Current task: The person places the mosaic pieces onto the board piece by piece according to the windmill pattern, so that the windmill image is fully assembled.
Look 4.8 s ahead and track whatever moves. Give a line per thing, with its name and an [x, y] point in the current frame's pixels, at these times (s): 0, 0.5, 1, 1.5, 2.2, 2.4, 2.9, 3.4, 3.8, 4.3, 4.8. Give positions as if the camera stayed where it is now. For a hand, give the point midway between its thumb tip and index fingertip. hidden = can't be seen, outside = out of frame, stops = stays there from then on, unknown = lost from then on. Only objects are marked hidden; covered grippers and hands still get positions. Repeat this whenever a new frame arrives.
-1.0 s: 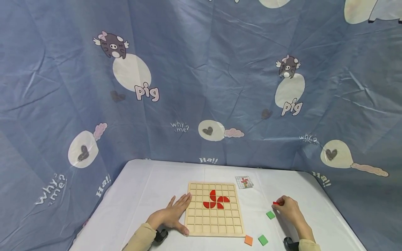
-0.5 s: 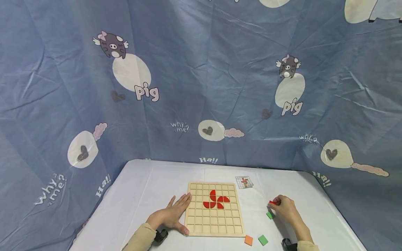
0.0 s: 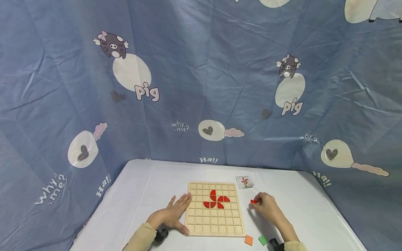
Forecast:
red quarter-circle mosaic piece: [254, 202] [232, 206] [221, 211] stops
right hand: [248, 203] [226, 207] [215, 213] [215, 212] [216, 212] [216, 212] [217, 212] [216, 212] [216, 212] [229, 205] [254, 204]

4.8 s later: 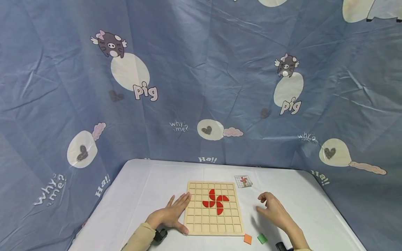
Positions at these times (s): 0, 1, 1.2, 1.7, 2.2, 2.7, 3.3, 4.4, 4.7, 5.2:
green square mosaic piece: [269, 213] [269, 213] [269, 213] [268, 211] [255, 206] [232, 204] [215, 208] [213, 211] stops
right hand: [253, 203] [266, 215] [266, 215] [265, 213] [251, 207] [229, 206] [212, 209] [209, 212] stops

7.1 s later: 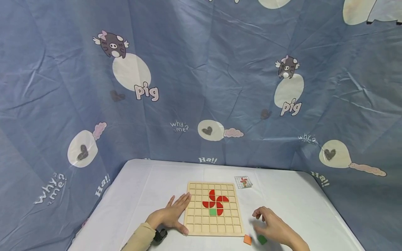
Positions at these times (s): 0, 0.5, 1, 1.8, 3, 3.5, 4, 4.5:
green square mosaic piece: [262, 240] [261, 238] [261, 235] [259, 220] hidden [259, 221] stops
orange square mosaic piece: [247, 240] [247, 240] [247, 240] [247, 240] [248, 239] [248, 237] [245, 222] [229, 214]
right hand: [249, 222] [256, 238] [256, 236] [257, 221] [244, 237] [243, 238] [240, 223] [226, 215]

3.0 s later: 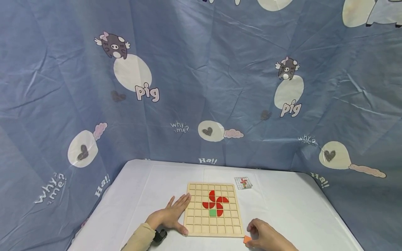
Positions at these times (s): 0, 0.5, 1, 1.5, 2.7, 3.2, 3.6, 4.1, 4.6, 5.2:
orange square mosaic piece: [247, 240] [248, 238] [245, 223] [229, 215] [213, 220] stops
right hand: [243, 238] [243, 239] [240, 223] [226, 216] [208, 221] [208, 221] [209, 221] [209, 221] [212, 219] [243, 218]

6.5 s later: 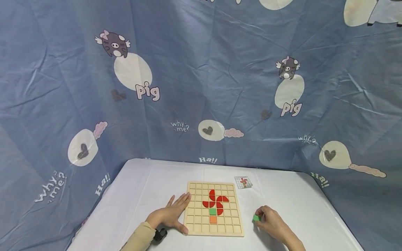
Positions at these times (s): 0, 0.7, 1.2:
green square mosaic piece: [256, 218] [228, 217] [213, 225]
right hand: [252, 220] [223, 218] [208, 228]

